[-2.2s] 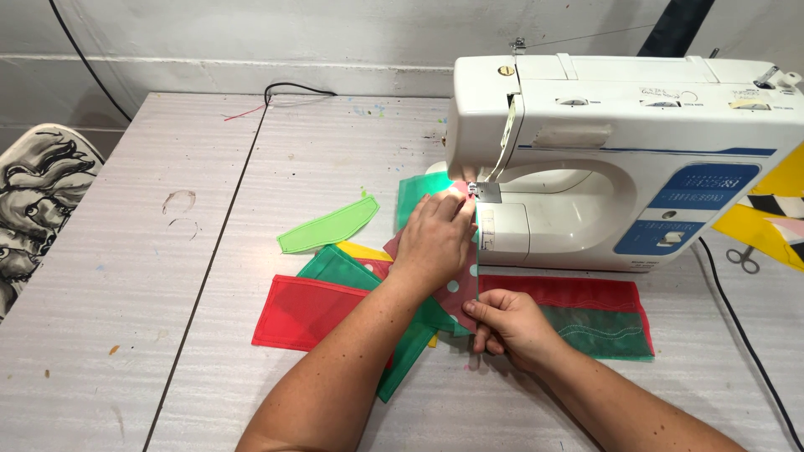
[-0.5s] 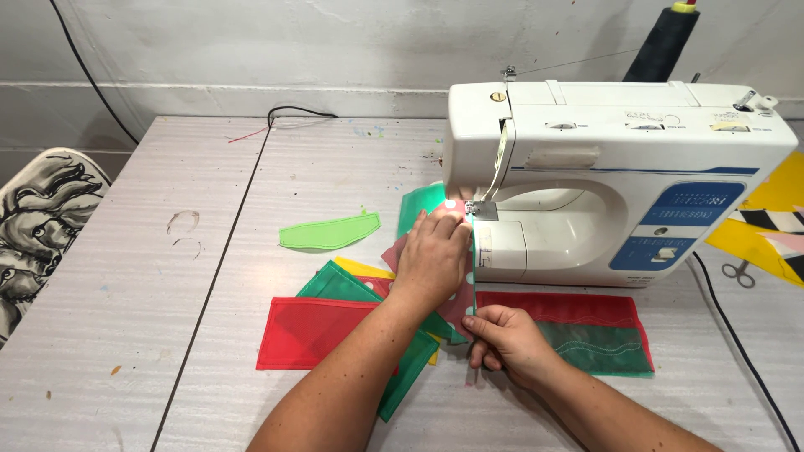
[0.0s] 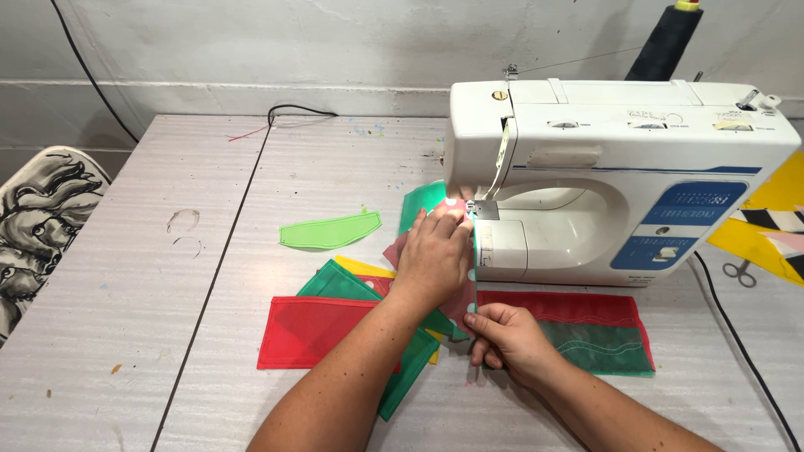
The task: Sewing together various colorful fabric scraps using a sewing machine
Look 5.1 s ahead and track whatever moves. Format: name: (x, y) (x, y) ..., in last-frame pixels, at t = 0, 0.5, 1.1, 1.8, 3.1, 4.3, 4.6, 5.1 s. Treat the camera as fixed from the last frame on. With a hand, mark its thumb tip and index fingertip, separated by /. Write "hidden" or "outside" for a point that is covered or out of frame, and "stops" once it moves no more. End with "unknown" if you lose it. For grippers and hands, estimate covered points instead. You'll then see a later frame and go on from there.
red polka-dot scrap layered on green fabric: (440, 259) (440, 257) (438, 254) (435, 245) (435, 238) (436, 230) stops
left hand: (465, 247)/(471, 227) (465, 247)/(470, 221) (465, 248)/(470, 219) (454, 256)/(460, 255) (458, 256)/(463, 244) stops
right hand: (465, 317)/(466, 327) (466, 314)/(466, 326) (467, 312)/(465, 321) (467, 308)/(469, 319) (463, 302)/(467, 315) (466, 296)/(466, 309) stops

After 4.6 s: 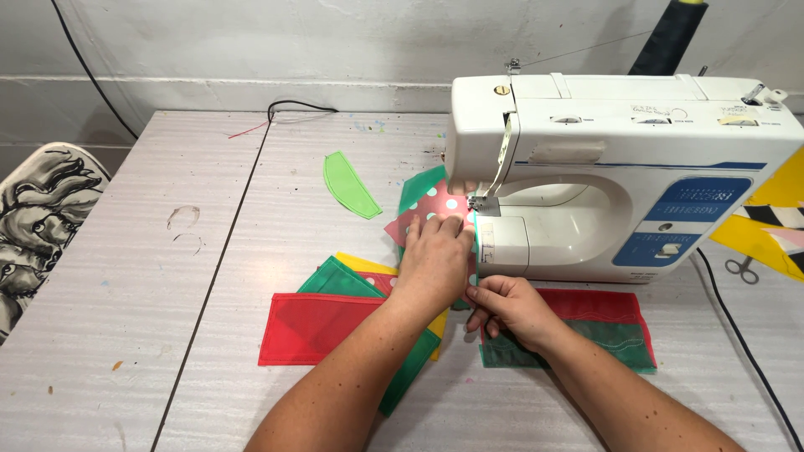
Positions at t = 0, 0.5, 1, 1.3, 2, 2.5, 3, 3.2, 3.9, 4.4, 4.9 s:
right hand: (467, 291)/(469, 304) (469, 290)/(468, 302) (471, 289)/(467, 298) (471, 287)/(467, 297) (474, 285)/(468, 292) (474, 285)/(467, 293) (475, 285)/(468, 291) (475, 286)/(468, 292) (490, 283)/(487, 287) (483, 285)/(474, 268) (485, 285)/(474, 265)

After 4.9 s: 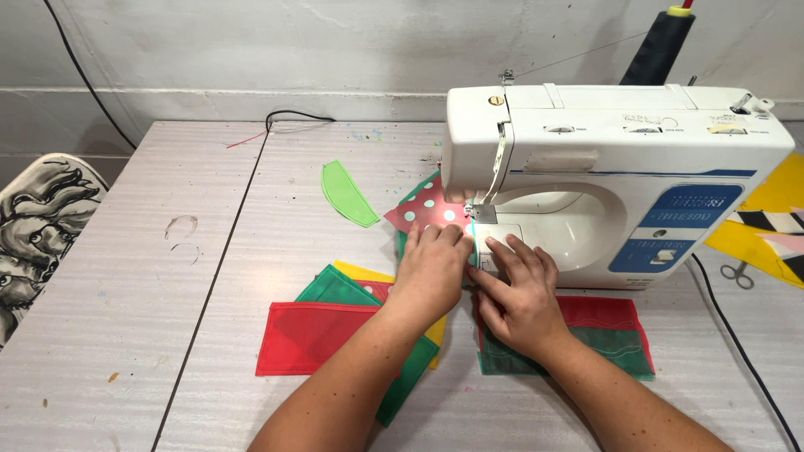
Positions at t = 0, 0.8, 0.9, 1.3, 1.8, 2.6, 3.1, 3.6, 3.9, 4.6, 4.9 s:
left hand: (458, 267)/(467, 249) (445, 266)/(468, 243) (445, 265)/(468, 243) (454, 281)/(468, 242) (458, 289)/(468, 240) stops
right hand: (481, 292)/(471, 273) (482, 290)/(472, 269) (483, 290)/(473, 269) (483, 290)/(472, 267) (481, 290)/(474, 266) (479, 291)/(474, 262) (479, 294)/(474, 261) (486, 264)/(475, 257) (488, 263)/(477, 256) (481, 256)/(474, 249) (479, 257)/(473, 247)

